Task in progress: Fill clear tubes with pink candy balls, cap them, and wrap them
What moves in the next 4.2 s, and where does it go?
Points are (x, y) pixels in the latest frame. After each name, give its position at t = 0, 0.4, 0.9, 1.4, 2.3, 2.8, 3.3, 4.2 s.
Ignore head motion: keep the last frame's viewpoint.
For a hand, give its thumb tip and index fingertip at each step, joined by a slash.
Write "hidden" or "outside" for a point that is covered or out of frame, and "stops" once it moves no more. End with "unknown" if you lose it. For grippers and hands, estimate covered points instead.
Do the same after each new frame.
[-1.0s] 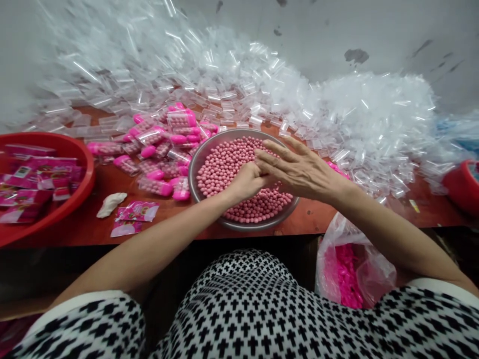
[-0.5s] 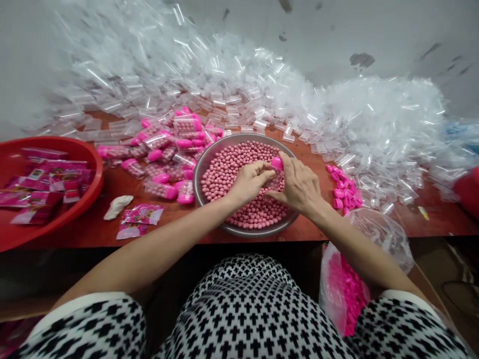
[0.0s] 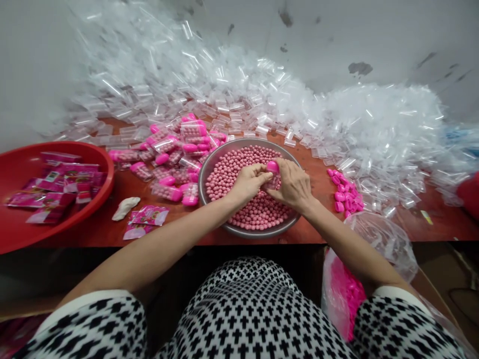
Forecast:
left hand: (277, 176)/(275, 174) (202, 141)/(201, 135) (236, 138)/(233, 117) unknown
right hand: (264, 185)/(271, 160) (289, 158)/(298, 136) (266, 152)/(268, 131) (256, 139)/(261, 123) (267, 159)/(272, 138) (265, 162)/(262, 164) (326, 180)/(322, 179) (323, 191)/(312, 185)

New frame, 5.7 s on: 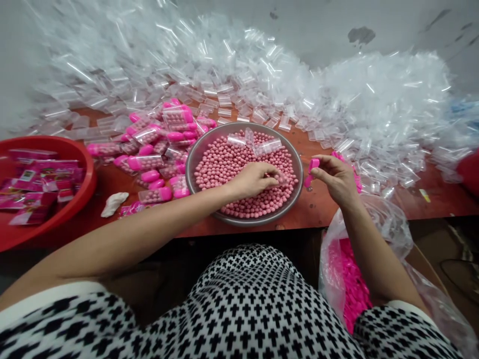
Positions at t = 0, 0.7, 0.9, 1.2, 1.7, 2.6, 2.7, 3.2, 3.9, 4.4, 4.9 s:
clear plastic tube: (280, 177) (266, 176) (267, 179) (266, 181) (265, 173) (201, 137) (179, 132) hidden hidden hidden hidden
pink plastic cap: (314, 166) (275, 173) (275, 177) (274, 179) (271, 163) (210, 127) (189, 123) hidden hidden hidden hidden
clear plastic tube: (269, 147) (269, 147) (269, 147) (269, 147) (269, 147) (265, 148) (264, 149) (262, 143) (270, 165) (276, 181) (276, 183)
left hand: (282, 183)/(286, 183) (272, 181)/(279, 177) (271, 181)/(278, 179) (270, 182)/(277, 179) (269, 171)/(273, 166) (206, 136)/(211, 127) (189, 131)/(191, 120) (260, 153)/(264, 143) (245, 190)/(242, 198) (285, 185)/(279, 184) (285, 188)/(282, 184)
right hand: (310, 170)/(312, 160) (276, 179)/(269, 170) (276, 183)/(271, 179) (272, 183)/(267, 182) (288, 169)/(283, 161) (265, 159)/(262, 145) (270, 154)/(264, 145) (263, 158)/(259, 155) (296, 155)/(291, 150) (337, 190)/(339, 191) (324, 187)/(329, 185)

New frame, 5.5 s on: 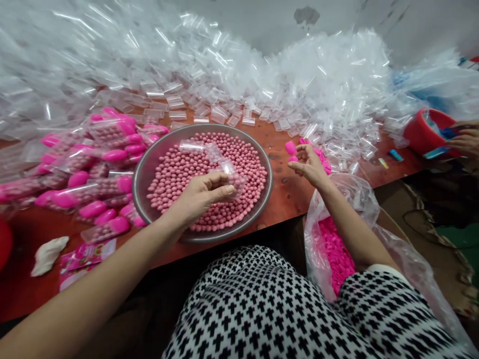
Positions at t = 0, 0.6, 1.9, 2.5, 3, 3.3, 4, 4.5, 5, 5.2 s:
clear plastic tube: (236, 183) (239, 183) (234, 182) (221, 177) (217, 176) (217, 178) (229, 184) (225, 189) (219, 181) (227, 189)
pink plastic cap: hidden hidden hidden hidden hidden hidden (265, 167) (237, 185) (229, 170) (239, 181)
left hand: (241, 189)/(240, 185) (241, 186)/(237, 180) (236, 185)/(237, 177) (229, 183)/(234, 173) (221, 176)/(226, 166) (222, 178)/(228, 168) (237, 188)/(241, 181) (236, 190)/(241, 185) (227, 177)/(235, 170) (235, 187)/(241, 181)
right hand: (290, 163)/(297, 152) (310, 170)/(317, 161) (280, 183)/(281, 182) (277, 195)/(272, 192) (275, 188)/(271, 185) (277, 185)/(273, 186) (267, 174)/(264, 162) (243, 192)/(234, 184) (252, 195)/(247, 164) (261, 180)/(252, 170)

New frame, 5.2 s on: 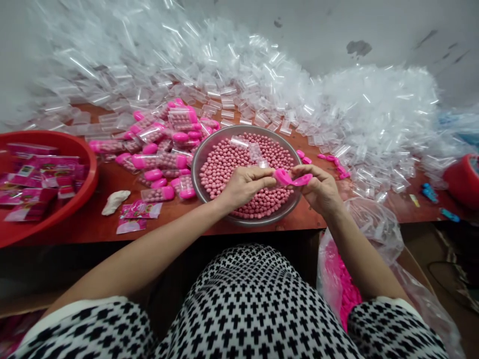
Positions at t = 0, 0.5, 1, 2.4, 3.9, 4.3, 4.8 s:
clear plastic tube: (275, 181) (274, 182) (188, 137) hidden hidden hidden hidden
pink plastic cap: (284, 177) (284, 180) (199, 131) hidden hidden hidden hidden
clear plastic tube: (263, 165) (263, 165) (263, 165) (277, 178) (255, 172) stops
pink plastic cap: hidden hidden hidden (302, 182) (270, 176) (276, 175) (276, 178)
left hand: (281, 181)/(284, 178) (276, 182)/(282, 179) (199, 137)/(200, 129) (288, 182)/(284, 179) (256, 176)/(260, 175) (253, 174)/(255, 176) (254, 173)/(256, 175)
right hand: (307, 180)/(295, 171) (283, 176)/(277, 182) (304, 159)/(292, 161) (305, 175)/(307, 173) (273, 180)/(259, 170) (277, 181)/(266, 171) (275, 181)/(267, 170)

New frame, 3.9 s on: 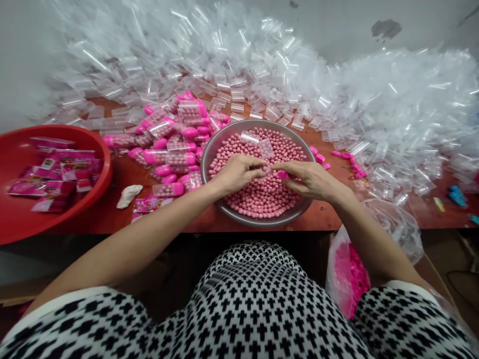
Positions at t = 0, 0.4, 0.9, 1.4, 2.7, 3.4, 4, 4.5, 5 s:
clear plastic tube: (266, 170) (263, 171) (264, 170) (269, 175) (264, 169) (269, 170) (266, 172) (267, 173) (196, 120)
pink plastic cap: (282, 175) (288, 174) (288, 177) (280, 174) (269, 164) (275, 159) (273, 167) (276, 166) (204, 112)
left hand: (267, 174)/(271, 173) (264, 172)/(266, 173) (265, 171)/(266, 173) (274, 179)/(276, 180) (267, 175)/(270, 166) (271, 170)/(276, 162) (264, 172)/(274, 164) (267, 169)/(275, 162) (201, 117)/(208, 110)
right hand: (285, 179)/(271, 168) (289, 180)/(278, 169) (287, 180)/(279, 167) (279, 178)/(271, 169) (273, 171)/(259, 154) (293, 149)/(283, 152) (274, 161)/(273, 161) (270, 156)/(263, 162) (278, 145)/(272, 144)

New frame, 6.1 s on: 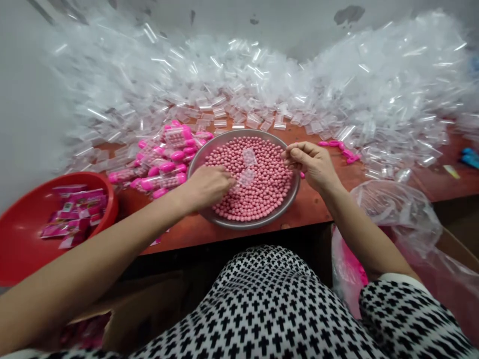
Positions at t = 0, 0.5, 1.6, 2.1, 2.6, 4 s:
clear plastic tube: hidden (273, 185) hidden hidden (287, 186) (271, 184)
pink plastic cap: hidden (307, 173) (309, 180) (300, 185) (313, 177) (282, 179)
left hand: (229, 185)/(230, 189) (274, 190)/(274, 188) unknown
right hand: (291, 149)/(289, 150) (314, 168)/(308, 168) (309, 171)/(309, 178) (300, 187)/(295, 183) (308, 184)/(304, 178) (284, 175)/(271, 179)

